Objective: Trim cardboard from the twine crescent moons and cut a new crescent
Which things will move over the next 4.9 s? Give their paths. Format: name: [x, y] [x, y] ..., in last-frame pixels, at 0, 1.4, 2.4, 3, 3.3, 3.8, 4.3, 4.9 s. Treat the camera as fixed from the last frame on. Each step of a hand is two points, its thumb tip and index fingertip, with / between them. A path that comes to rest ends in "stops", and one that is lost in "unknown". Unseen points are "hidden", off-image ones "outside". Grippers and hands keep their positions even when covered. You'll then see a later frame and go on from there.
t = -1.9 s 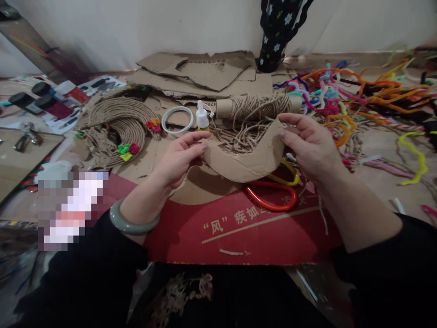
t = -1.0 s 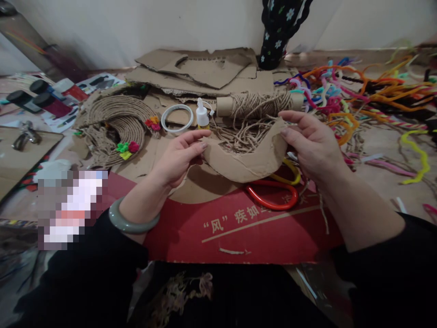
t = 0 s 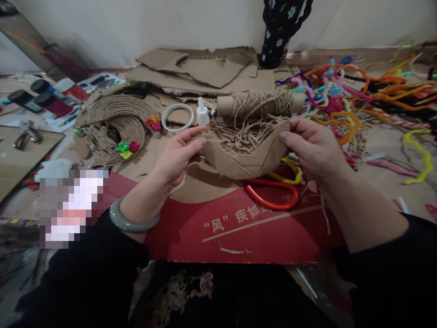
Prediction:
brown cardboard crescent: [246, 165] [236, 161] [223, 157] [216, 150] [212, 143] [213, 150] [210, 154] [209, 153]
scissors with red and yellow handles: [262, 183] [262, 183] [263, 174] [276, 151] [279, 140] [280, 155] [278, 154] [276, 152]
left hand: [213, 142]/[209, 134] [222, 151]/[218, 146] [211, 153]/[214, 142] [206, 143]/[208, 134] [198, 135]/[199, 118] [202, 141]/[204, 132] stops
right hand: [274, 135]/[275, 133] [264, 150]/[272, 142] [255, 176]/[249, 165] [270, 162]/[257, 144] [273, 156]/[263, 140] [279, 159]/[262, 147] [278, 161]/[263, 151] [284, 156]/[266, 147]

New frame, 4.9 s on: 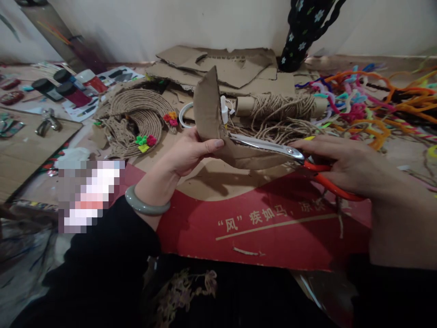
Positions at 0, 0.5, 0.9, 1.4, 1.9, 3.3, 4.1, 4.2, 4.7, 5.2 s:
scissors with red and yellow handles: [298, 156] [296, 159] [295, 162] [289, 160] [286, 163] [284, 163] [287, 164] [286, 164] [289, 158] [300, 147]
left hand: [226, 141]/[224, 133] [225, 138]/[222, 128] [226, 141]/[223, 132] [223, 136]/[223, 128] [218, 129]/[209, 125] [220, 129]/[212, 124] [221, 129]/[211, 126] [222, 130]/[213, 127] [220, 127]/[212, 124] [231, 142]/[218, 137]
right hand: [304, 161]/[284, 150] [298, 162]/[282, 154] [286, 172]/[289, 168] [279, 169]/[276, 163] [278, 172]/[271, 154] [279, 167]/[270, 159] [273, 171]/[271, 153] [273, 171]/[269, 153] [274, 169]/[272, 153] [283, 167]/[282, 146]

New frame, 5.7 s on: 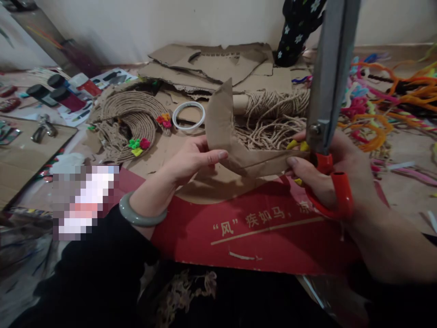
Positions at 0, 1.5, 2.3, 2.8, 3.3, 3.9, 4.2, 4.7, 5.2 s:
brown cardboard crescent: [234, 157] [250, 141] [229, 162] [209, 159] [208, 158] [208, 156] [208, 154] [209, 152] [211, 151]
scissors with red and yellow handles: [320, 132] [339, 115] [310, 141] [288, 167] [288, 166] [285, 162] [286, 162] [285, 161] [292, 161]
left hand: [232, 154]/[227, 149] [213, 132]/[219, 119] [231, 156]/[228, 144] [212, 154]/[205, 142] [209, 154]/[203, 145] [205, 151]/[202, 141] [205, 151]/[201, 138] [204, 148]/[201, 139] [207, 145]/[207, 131]
right hand: [283, 159]/[290, 143] [292, 145]/[307, 127] [281, 171]/[286, 145] [280, 192]/[270, 162] [286, 184]/[275, 164] [284, 176]/[275, 154] [289, 169]/[277, 153] [287, 170]/[273, 154] [279, 173]/[271, 151]

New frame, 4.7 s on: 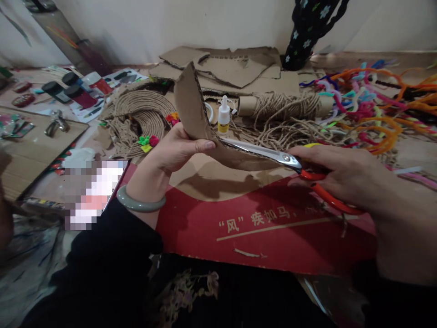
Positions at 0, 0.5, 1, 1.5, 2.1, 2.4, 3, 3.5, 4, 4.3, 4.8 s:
brown cardboard crescent: [218, 150] [221, 149] [230, 162] [241, 162] [243, 156] [249, 142] [250, 134] [248, 143] [258, 141] [269, 126] [272, 117]
scissors with red and yellow handles: [292, 161] [300, 161] [280, 179] [268, 168] stops
left hand: [216, 146]/[211, 137] [219, 143]/[217, 130] [231, 151]/[229, 141] [241, 154]/[235, 150] [238, 144]/[231, 148] [237, 141]/[226, 148] [234, 141]/[230, 140] [239, 141]/[233, 150] [239, 151]/[228, 150] [245, 154]/[231, 157] [240, 151]/[229, 154]
right hand: [294, 170]/[280, 154] [286, 173]/[278, 152] [281, 173]/[270, 160] [281, 166]/[274, 172] [285, 159]/[278, 165] [290, 149]/[285, 152] [290, 149]/[283, 146] [298, 149]/[287, 138] [289, 158]/[286, 146] [292, 156]/[303, 144] [294, 148]/[305, 140]

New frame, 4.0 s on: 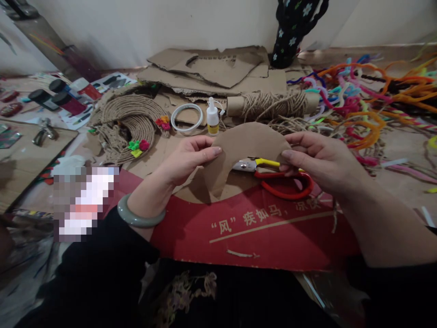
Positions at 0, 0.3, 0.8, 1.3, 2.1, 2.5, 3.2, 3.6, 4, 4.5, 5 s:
brown cardboard crescent: [246, 141] [254, 126] [257, 117] [259, 114] [263, 105] [267, 159] [260, 169] [260, 169] [259, 170] [258, 172] [256, 174]
left hand: [226, 152]/[217, 152] [231, 155]/[220, 158] [228, 152]/[218, 155] [228, 150]/[218, 153] [224, 137]/[212, 150] [214, 128]/[212, 144] [216, 146]/[213, 144] [221, 133]/[212, 146] [226, 153]/[218, 151] stops
right hand: [276, 156]/[274, 145] [279, 154]/[290, 141] [281, 146]/[291, 138] [280, 150]/[290, 140] [285, 145]/[292, 134] [289, 145]/[296, 141] [303, 136]/[307, 118] [291, 140]/[297, 128] [291, 140]/[295, 134] [292, 140]/[291, 142] [289, 142]/[289, 142]

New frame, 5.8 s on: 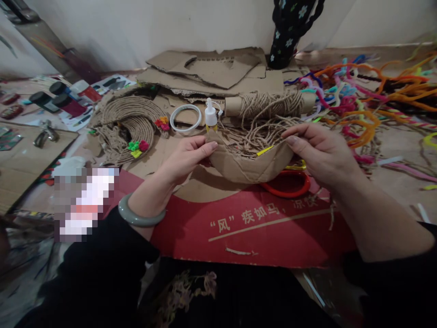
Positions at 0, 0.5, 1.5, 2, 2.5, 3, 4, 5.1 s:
brown cardboard crescent: [251, 169] [242, 170] [238, 174] [238, 174] [242, 167] [241, 163] [240, 159] [206, 139]
scissors with red and yellow handles: [269, 186] [269, 186] [269, 186] [269, 186] [269, 186] [269, 186] [269, 186] [251, 166]
left hand: [225, 144]/[216, 152] [215, 130]/[211, 145] [211, 128]/[206, 144] [210, 127]/[207, 145] [211, 127]/[210, 143] [202, 119]/[209, 141] [199, 117]/[207, 138] [217, 138]/[209, 128]
right hand: [280, 140]/[281, 138] [269, 154]/[272, 153] [268, 158]/[267, 157] [268, 159]/[266, 157] [276, 150]/[273, 148] [279, 146]/[278, 144] [280, 145]/[278, 140] [265, 175]/[257, 165]

